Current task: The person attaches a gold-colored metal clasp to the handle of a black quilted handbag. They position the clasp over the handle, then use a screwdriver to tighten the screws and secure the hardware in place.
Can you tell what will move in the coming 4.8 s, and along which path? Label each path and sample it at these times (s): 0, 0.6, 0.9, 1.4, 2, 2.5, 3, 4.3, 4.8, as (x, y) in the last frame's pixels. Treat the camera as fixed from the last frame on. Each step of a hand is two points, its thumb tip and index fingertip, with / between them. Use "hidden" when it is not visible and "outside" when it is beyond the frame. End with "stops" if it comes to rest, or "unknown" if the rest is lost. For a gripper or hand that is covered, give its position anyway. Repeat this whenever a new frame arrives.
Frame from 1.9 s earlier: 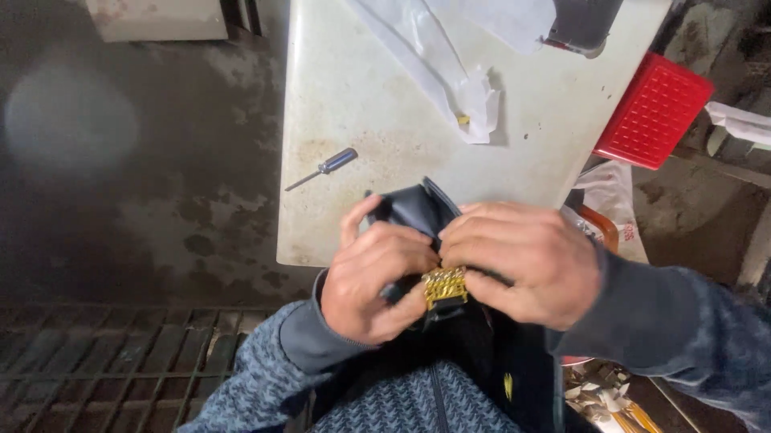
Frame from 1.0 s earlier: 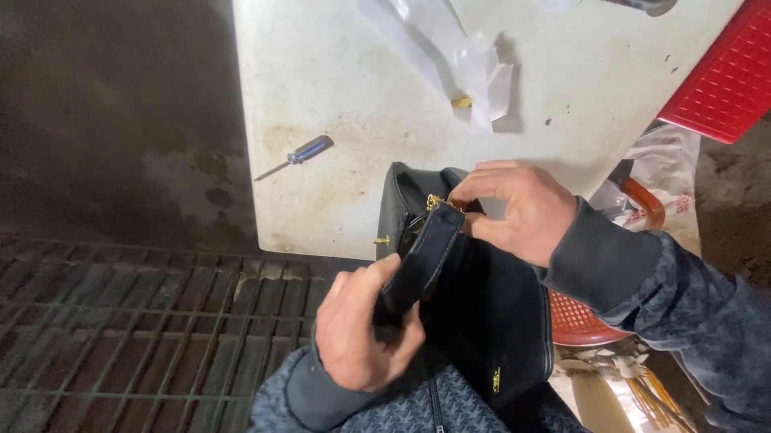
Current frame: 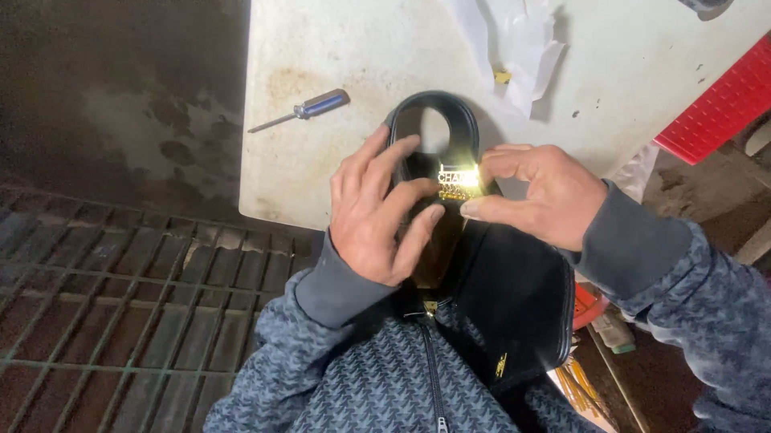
black quilted handbag: (464, 259) (433, 239) (430, 239) (435, 232) (438, 228) (449, 236) (451, 232) (447, 234) (441, 240)
gold lettered clasp: (458, 183) (434, 136) (440, 143) (441, 139) (448, 133) (446, 135) (441, 137) (447, 143) (458, 144)
small gold backing plate: (501, 77) (501, 77) (501, 77) (501, 77) (501, 77) (501, 77) (503, 69) (520, 40) (422, 116)
left hand: (438, 205)/(432, 189) (408, 139)/(407, 135) (409, 145)/(410, 139) (412, 134)/(410, 135) (413, 131)/(412, 132) (430, 141)/(421, 133) (515, 53)/(509, 54) (525, 53)/(540, 21) (410, 146)/(419, 98)
right hand: (464, 205)/(454, 187) (433, 165)/(425, 148) (443, 178)/(431, 154) (456, 151)/(441, 163) (445, 171)/(442, 162) (430, 162)/(447, 158) (449, 155)/(446, 155) (443, 166)/(449, 161) (457, 166)/(450, 158)

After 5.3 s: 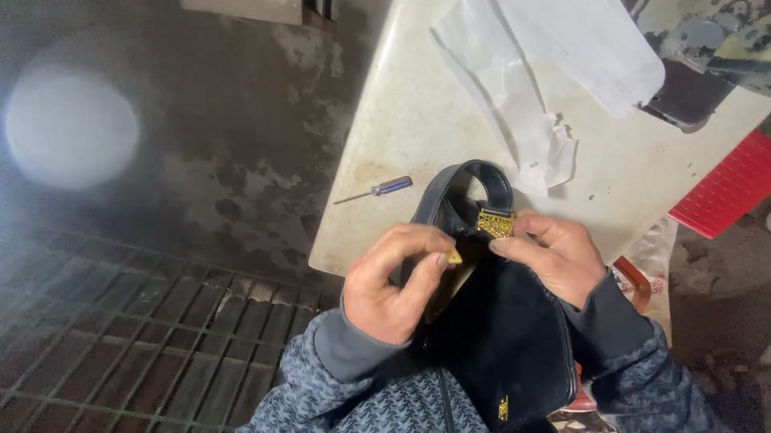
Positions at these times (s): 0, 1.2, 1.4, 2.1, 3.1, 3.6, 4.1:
black quilted handbag: (488, 301) (493, 302) (493, 302) (497, 301) (497, 287) (492, 291) (488, 288)
gold lettered clasp: (495, 224) (490, 237) (485, 236) (484, 234) (490, 230) (488, 228) (484, 230)
small gold backing plate: (453, 257) (479, 263) (475, 261) (475, 253) (482, 244) stops
left hand: (441, 255)/(445, 248) (469, 274)/(469, 269) (462, 267)/(463, 260) (466, 259)/(461, 254) (456, 230)/(469, 216) (473, 245)/(464, 228) (476, 237)/(463, 231)
right hand: (497, 241)/(503, 247) (494, 255)/(493, 249) (492, 255)/(493, 250) (493, 255)/(490, 246) (495, 246)/(497, 239) (491, 245)/(490, 236) (492, 249)/(491, 242)

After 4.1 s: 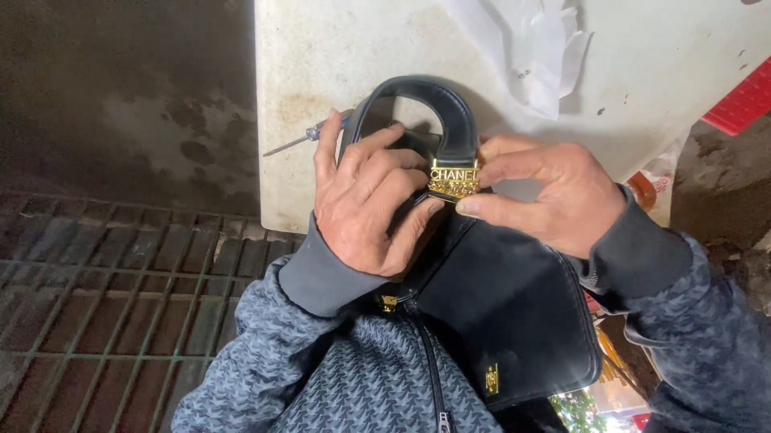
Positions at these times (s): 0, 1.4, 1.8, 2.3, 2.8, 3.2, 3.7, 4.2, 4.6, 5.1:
gold lettered clasp: (453, 180) (457, 175) (456, 177) (455, 173) (449, 171) (447, 168) (440, 167) (440, 168) stops
left hand: (438, 197)/(422, 187) (437, 192)/(447, 193) (433, 206)/(446, 196) (439, 211)/(446, 193) (436, 204)/(440, 190) (435, 199)/(440, 188) (426, 195)/(409, 167) (398, 191)/(407, 169) (416, 197)/(412, 173) (425, 190)/(416, 180)
right hand: (465, 205)/(464, 196) (467, 200)/(470, 195) (464, 200)/(456, 188) (463, 195)/(454, 185) (464, 188)/(448, 183) (462, 199)/(449, 183) (454, 188)/(454, 183) (453, 191)/(453, 182) (455, 193)/(454, 178) (455, 198)/(461, 186)

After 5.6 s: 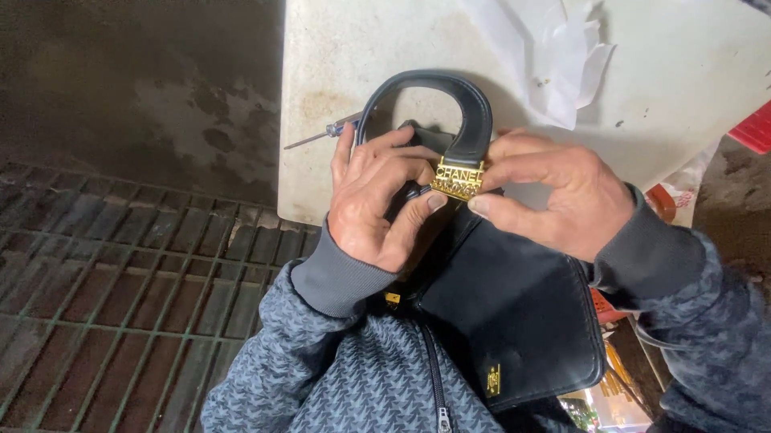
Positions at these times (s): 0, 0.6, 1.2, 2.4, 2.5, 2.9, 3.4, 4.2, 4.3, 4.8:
black quilted handbag: (463, 255) (458, 257) (469, 265) (466, 274) (463, 275) (453, 307) (440, 276) (445, 275) (450, 272) (455, 269)
gold lettered clasp: (458, 179) (459, 172) (472, 181) (488, 188) (487, 192) (481, 219) (484, 198) (477, 206) (484, 205) (491, 202)
small gold backing plate: (453, 196) (448, 189) (468, 195) (469, 200) (469, 202) (463, 232) (464, 206) (461, 214) (468, 211) (477, 208)
left hand: (439, 193)/(430, 185) (439, 194)/(430, 182) (450, 193)/(440, 180) (454, 222)/(457, 190) (441, 238)/(442, 206) (392, 234)/(398, 221) (397, 177)/(400, 177) (410, 194)/(412, 182) (431, 199)/(426, 184) (534, 55)/(544, 70)
right hand: (476, 203)/(468, 191) (475, 186)/(502, 144) (481, 209)/(474, 175) (478, 207)/(486, 191) (480, 210)/(488, 193) (471, 238)/(463, 207) (470, 215)/(460, 184) (470, 217)/(458, 189) (477, 217)/(461, 188) (487, 215)/(473, 188)

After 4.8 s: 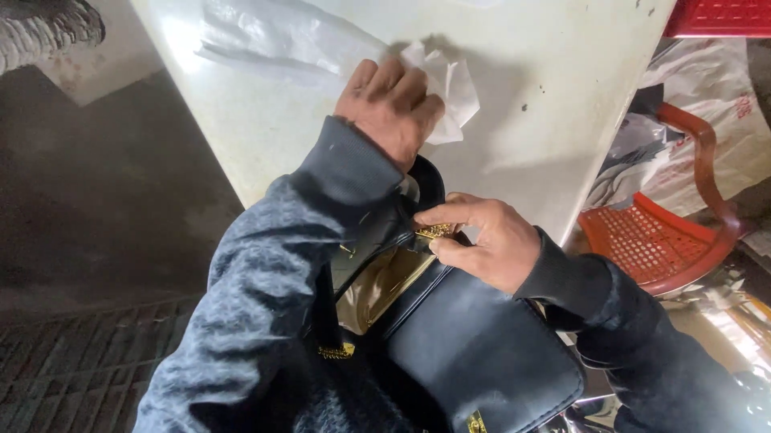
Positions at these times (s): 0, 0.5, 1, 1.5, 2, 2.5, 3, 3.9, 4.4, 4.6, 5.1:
black quilted handbag: (424, 301) (426, 301) (426, 302) (425, 301) (429, 309) (418, 314) (406, 317) (407, 316) (406, 317) (404, 320) (395, 329)
gold lettered clasp: (435, 230) (438, 231) (439, 234) (438, 234) (446, 234) (439, 232) (427, 234) (422, 231) (420, 233) (417, 232) (408, 241)
left hand: (405, 104)/(419, 111) (415, 97)/(423, 111) (401, 92)/(416, 107) (405, 84)/(416, 101) (369, 265)/(369, 259) (384, 268)/(384, 265) (388, 251)/(397, 246) (388, 249)/(400, 240) (385, 241)/(393, 245) (387, 238)/(389, 244) (378, 249)/(377, 256)
right hand: (435, 243)/(416, 223) (437, 245)/(418, 224) (438, 247)/(418, 226) (439, 246)/(418, 226) (447, 246)/(421, 228) (439, 246)/(419, 224) (431, 247)/(407, 226) (429, 252)/(420, 211) (425, 255)/(416, 214) (423, 255)/(414, 215) (414, 263)/(408, 220)

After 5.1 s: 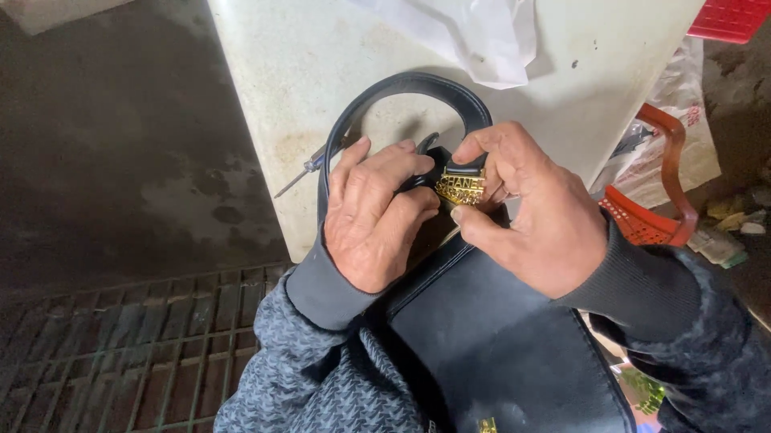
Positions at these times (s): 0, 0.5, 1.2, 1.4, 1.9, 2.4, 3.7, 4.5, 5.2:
gold lettered clasp: (461, 188) (458, 203) (463, 207) (463, 205) (463, 204) (461, 197) (462, 192) (454, 195) (443, 209)
small gold backing plate: hidden hidden hidden hidden hidden hidden hidden (441, 213) (432, 228)
tiny screw: hidden hidden hidden hidden hidden hidden hidden (426, 277) (433, 229)
left hand: (430, 195)/(429, 202) (424, 214)/(434, 212) (434, 217)/(438, 217) (436, 215)/(442, 215) (440, 206)/(437, 213) (443, 201)/(435, 207) (435, 202)/(430, 205) (411, 280)/(420, 274) (420, 237)/(428, 229)
right hand: (465, 212)/(464, 164) (463, 227)/(462, 178) (468, 230)/(468, 183) (469, 229)/(467, 184) (467, 226)/(469, 180) (464, 221)/(466, 173) (466, 215)/(467, 165) (462, 219)/(460, 167) (452, 232)/(441, 180)

